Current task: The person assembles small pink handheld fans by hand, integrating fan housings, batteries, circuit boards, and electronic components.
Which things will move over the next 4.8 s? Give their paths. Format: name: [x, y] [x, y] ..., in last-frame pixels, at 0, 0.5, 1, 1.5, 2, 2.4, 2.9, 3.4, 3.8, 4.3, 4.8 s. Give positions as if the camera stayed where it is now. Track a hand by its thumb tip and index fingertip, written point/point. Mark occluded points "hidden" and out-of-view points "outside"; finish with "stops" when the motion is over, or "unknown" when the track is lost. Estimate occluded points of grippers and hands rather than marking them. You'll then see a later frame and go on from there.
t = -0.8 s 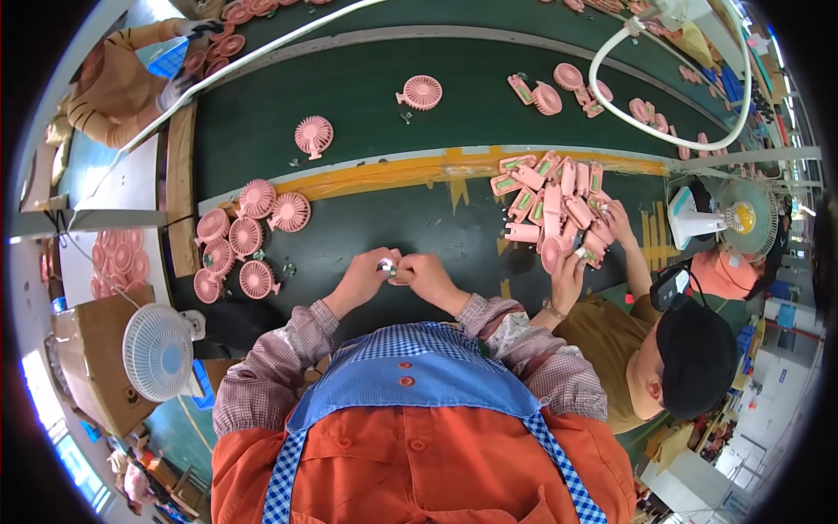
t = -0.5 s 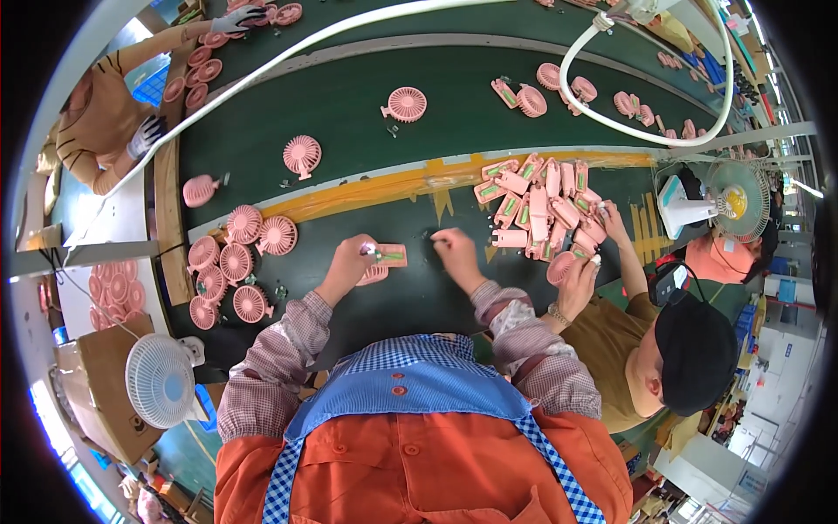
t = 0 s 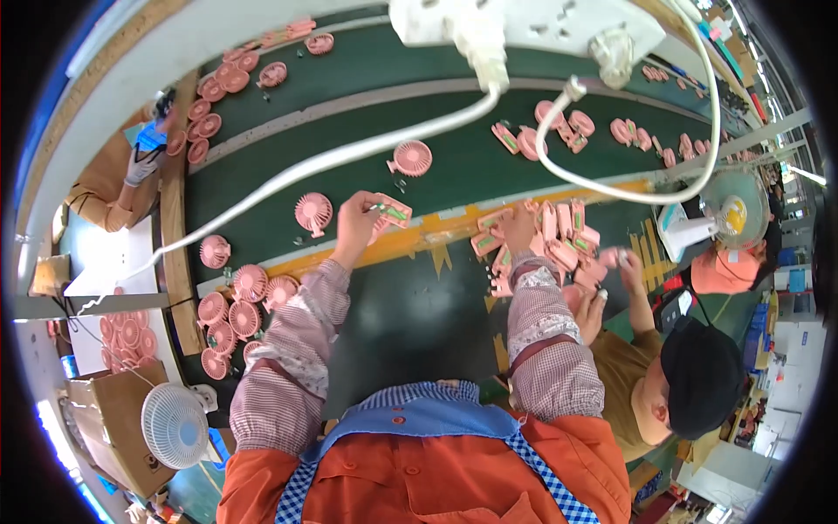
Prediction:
pink fan head with wired handle: [388, 215] [356, 172] [341, 253] stops
pink fan head with circuit board: [313, 212] [313, 212] [313, 212] [313, 212] [343, 221] [335, 259] [350, 303] [363, 338] [369, 344] [376, 340] [378, 337]
pink fan handle with green battery: hidden hidden [445, 282] [422, 314] [408, 310] [395, 302] [395, 310] [397, 306] [398, 305] [399, 319] [407, 325]
left hand: [380, 211]/[382, 204] [406, 198]/[410, 193] [330, 239]/[318, 234] [341, 233]/[333, 231] [350, 250]/[349, 239] [355, 272]/[356, 261] [368, 308]/[372, 297] [376, 316]/[377, 310] [381, 318]/[380, 316] stops
right hand: [508, 215]/[512, 208] [492, 228]/[492, 225] [463, 274]/[460, 274] [426, 299]/[421, 301] [408, 301]/[403, 303] [396, 300]/[389, 299] [391, 309]/[391, 310] [386, 311]/[387, 309] [391, 312]/[393, 311] [394, 314]/[396, 312] [397, 312]/[400, 310]

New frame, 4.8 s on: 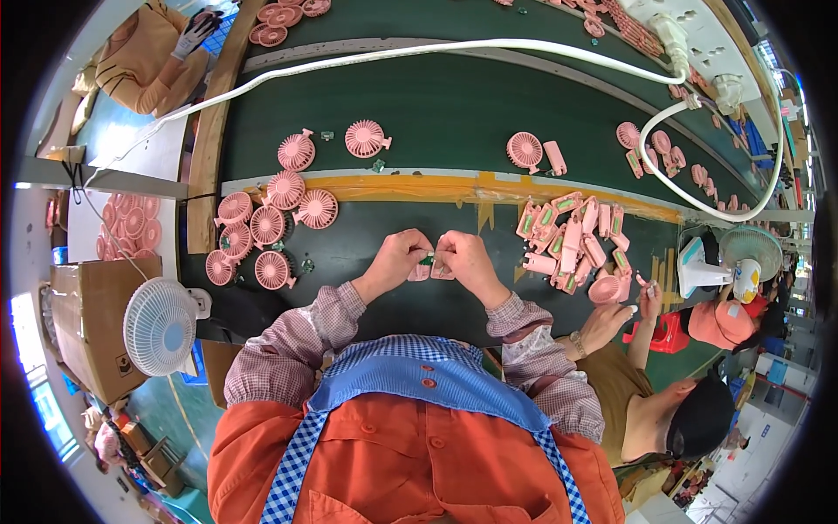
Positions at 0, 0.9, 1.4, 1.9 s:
pink fan head with circuit board: [419, 271] [450, 211] [482, 128] [496, 144]
pink fan handle with green battery: [443, 269] [470, 185] [493, 149] [468, 137]
left hand: [425, 255]/[427, 252] [458, 182]/[461, 183] [472, 130]/[477, 129] [429, 167]/[440, 161]
right hand: [438, 253]/[441, 252] [511, 240]/[514, 233] [535, 232]/[535, 227] [505, 246]/[505, 246]

